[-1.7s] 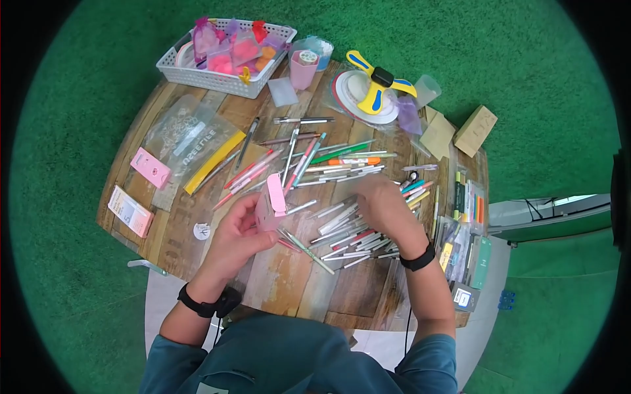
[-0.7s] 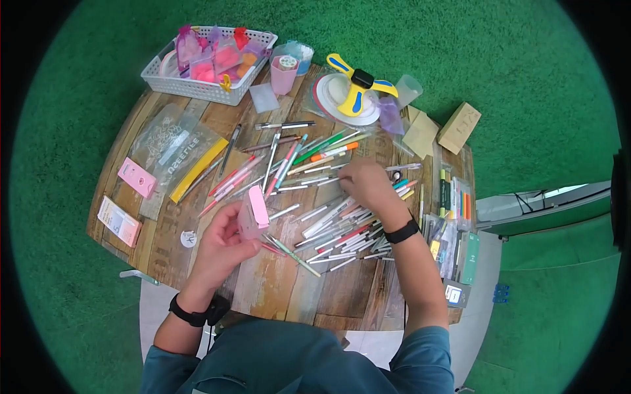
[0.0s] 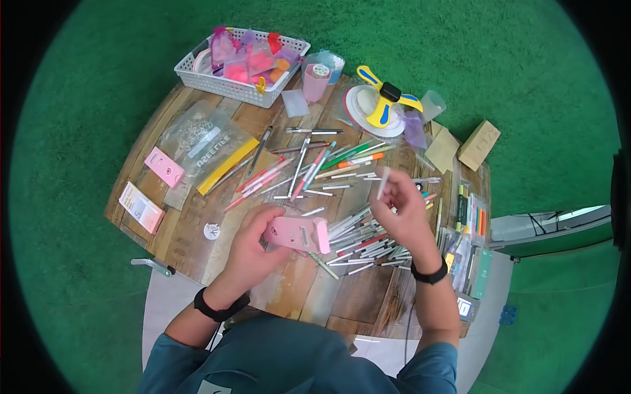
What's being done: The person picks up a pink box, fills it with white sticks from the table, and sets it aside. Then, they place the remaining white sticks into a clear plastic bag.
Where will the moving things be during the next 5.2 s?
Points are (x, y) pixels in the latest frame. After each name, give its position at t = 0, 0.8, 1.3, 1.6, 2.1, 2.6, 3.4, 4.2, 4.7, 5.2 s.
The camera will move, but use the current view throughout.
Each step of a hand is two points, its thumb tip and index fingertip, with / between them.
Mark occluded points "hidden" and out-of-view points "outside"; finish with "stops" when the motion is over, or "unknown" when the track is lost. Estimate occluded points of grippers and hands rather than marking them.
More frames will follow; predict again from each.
pink box: (297, 233) (303, 239) (303, 239) (301, 243) (295, 232) (278, 222) (276, 225) (275, 224) (288, 233) (299, 241)
slim white pen: (383, 183) (363, 252) (337, 239) hidden hidden hidden hidden hidden hidden hidden
slim pale green pen: hidden hidden hidden hidden hidden hidden hidden hidden (367, 177) (351, 241)
left hand: (287, 249)/(281, 212) (296, 261)/(293, 220) (297, 262)/(293, 221) (297, 262)/(295, 223) (295, 258)/(288, 214) (280, 248)/(269, 206) (280, 251)/(269, 208) (281, 249)/(270, 206) (282, 255)/(272, 212) (290, 261)/(287, 223)
right hand: (372, 209)/(372, 193) (351, 256)/(357, 244) (341, 260)/(355, 225) (332, 254)/(339, 234) (382, 200)/(383, 196) (377, 181)/(372, 176) (395, 190)/(394, 186) (393, 188)/(392, 186) (374, 194)/(371, 186) (342, 251)/(363, 223)

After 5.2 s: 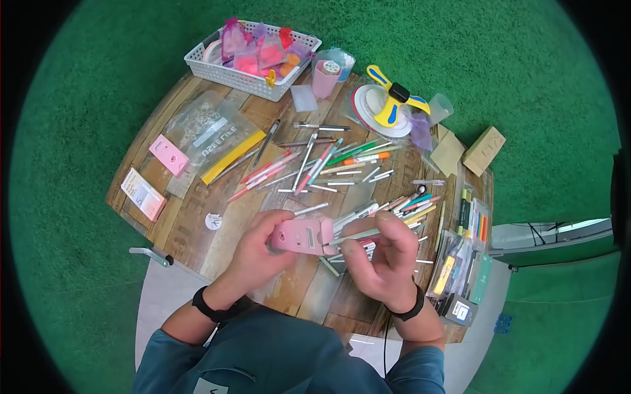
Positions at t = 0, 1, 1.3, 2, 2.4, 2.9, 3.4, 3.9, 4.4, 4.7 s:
pink box: (302, 235) (300, 237) (299, 237) (282, 219) (287, 222) (283, 221) (287, 225) (294, 229) (295, 234) (299, 238)
orange and white marker: (367, 158) (367, 158) (367, 158) (347, 166) (364, 169) stops
slim pale green pen: (357, 235) (330, 229) hidden hidden hidden hidden hidden hidden hidden hidden
slim white pen: hidden hidden hidden hidden hidden hidden (376, 162) (337, 242) (328, 233) (322, 245)
left hand: (291, 255)/(291, 217) (299, 260)/(295, 221) (297, 259)/(294, 220) (282, 244)/(273, 201) (287, 248)/(279, 205) (283, 245)/(276, 204) (277, 240)/(271, 206) (280, 247)/(277, 212) (288, 256)/(285, 215) (293, 259)/(294, 218)
right hand: (346, 245)/(370, 218) (333, 239)/(334, 223) (328, 249)/(328, 227) (370, 184)/(364, 168) (385, 156)/(383, 151) (385, 154)/(383, 154) (392, 183)/(394, 180) (363, 255)/(359, 246) (344, 248)/(344, 241) (331, 256)/(337, 221)

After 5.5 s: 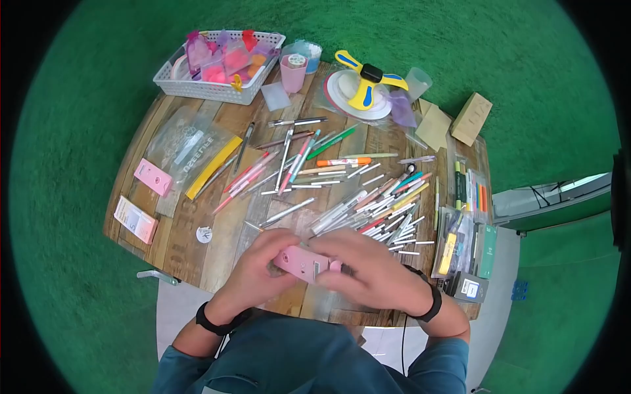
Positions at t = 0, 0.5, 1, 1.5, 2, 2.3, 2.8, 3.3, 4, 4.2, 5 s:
pink box: (304, 263) (235, 209) (238, 210) (250, 217) (263, 217) (259, 220) (265, 217) (262, 217) (265, 217) (269, 219) (283, 233)
thick white marker: hidden hidden (331, 218) (328, 199) (329, 198) (331, 213) (330, 191) stops
left hand: (295, 277)/(297, 241) (250, 238)/(231, 200) (251, 237)/(233, 199) (262, 246)/(244, 202) (272, 245)/(256, 204) (269, 246)/(252, 206) (273, 245)/(258, 203) (271, 247)/(256, 203) (274, 246)/(259, 204) (277, 247)/(263, 205) (267, 243)/(262, 212)
right hand: (326, 272)/(317, 243) (323, 187)/(317, 170) (374, 191)/(367, 182) (357, 207)/(351, 196) (365, 202)/(357, 190) (356, 204)/(349, 196) (369, 237)/(366, 224) (377, 221)/(372, 207) (363, 214)/(361, 210) (364, 211)/(365, 209) (385, 230)/(385, 226)

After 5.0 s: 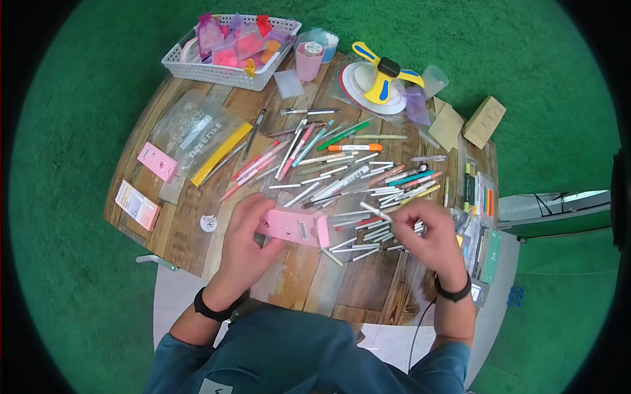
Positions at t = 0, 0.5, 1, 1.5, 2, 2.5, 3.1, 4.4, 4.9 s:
pink box: (293, 227) (296, 230) (302, 242) (304, 246) (309, 244) (313, 250) (327, 264) (346, 293) (341, 305)
slim white pen: (376, 211) (358, 246) (346, 259) (346, 260) (345, 260) (339, 262) hidden hidden hidden
left hand: (275, 236)/(272, 203) (285, 246)/(280, 209) (296, 259)/(292, 216) (297, 259)/(295, 218) (300, 263)/(298, 218) (304, 265)/(305, 226) (309, 267)/(315, 238) (319, 290)/(335, 269) (316, 308)/(331, 277)
right hand: (398, 229)/(398, 225) (382, 262)/(383, 258) (369, 275)/(371, 274) (370, 276)/(373, 275) (349, 284)/(356, 263) (341, 278)/(350, 262) (353, 277)/(354, 254) (369, 300)/(371, 291) (373, 297)/(371, 295)

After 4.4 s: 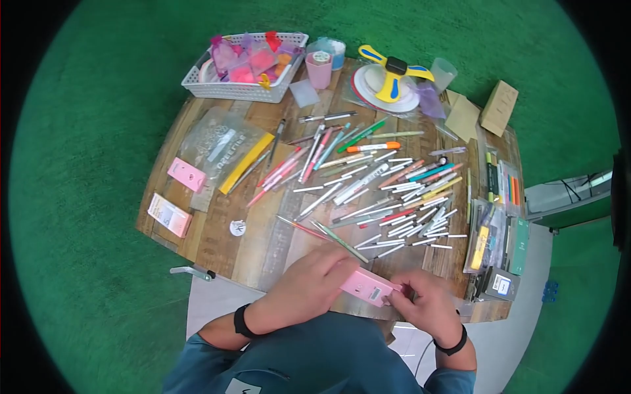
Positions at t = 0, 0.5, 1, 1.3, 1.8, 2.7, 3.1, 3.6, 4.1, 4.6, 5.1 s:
pink box: (368, 287) (363, 299) (348, 314) (354, 309) (367, 281) (364, 269) (358, 256) (342, 240) (300, 213) (288, 196) (290, 201)
thick white marker: (362, 184) (362, 184) (362, 184) (362, 184) (362, 184) (362, 184) (362, 184) (362, 184) (362, 184) (349, 198) (348, 173)
left hand: (342, 285)/(356, 263) (339, 302)/(352, 270) (325, 324)/(352, 293) (331, 318)/(357, 287) (350, 312)/(367, 269) (348, 295)/(355, 257) (352, 286)/(352, 248) (333, 270)/(333, 231) (304, 245)/(292, 204) (297, 229)/(282, 190) (296, 232)/(282, 194)
right hand: (391, 293)/(393, 284) (394, 289)/(393, 288) (381, 338)/(381, 323) (396, 328)/(392, 313) (404, 281)/(402, 270) (382, 292)/(388, 276) (379, 284)/(386, 266) (377, 275)/(379, 250) (387, 183)/(385, 168) (371, 186)/(368, 172) (376, 163)/(375, 157)

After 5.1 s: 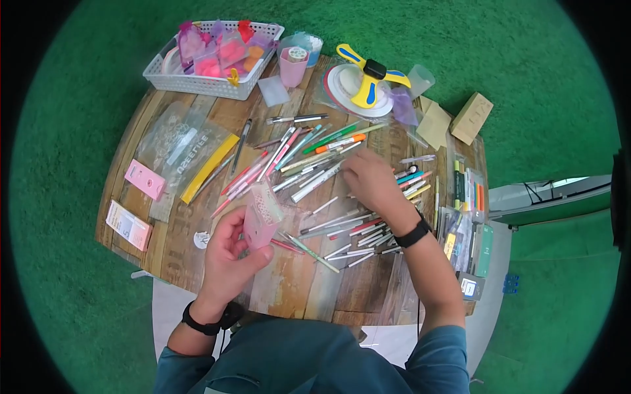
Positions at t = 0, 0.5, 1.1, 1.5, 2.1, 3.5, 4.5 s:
pink box: (261, 217) (252, 214) (267, 221) (293, 246) (296, 251) (307, 261) (301, 246)
slim pale green pen: (328, 229) (328, 229) (333, 215) (330, 211) (355, 290) hidden hidden
left hand: (270, 252)/(253, 209) (263, 248)/(245, 207) (275, 254)/(258, 210) (283, 265)/(277, 225) (290, 269)/(290, 225) (301, 279)/(304, 236) (291, 265)/(288, 220)
right hand: (349, 172)/(347, 165) (358, 199)/(355, 192) (372, 219)/(370, 213) (366, 216)/(371, 213) (396, 308)/(395, 310) (341, 290)/(348, 274) (397, 195)/(391, 182)

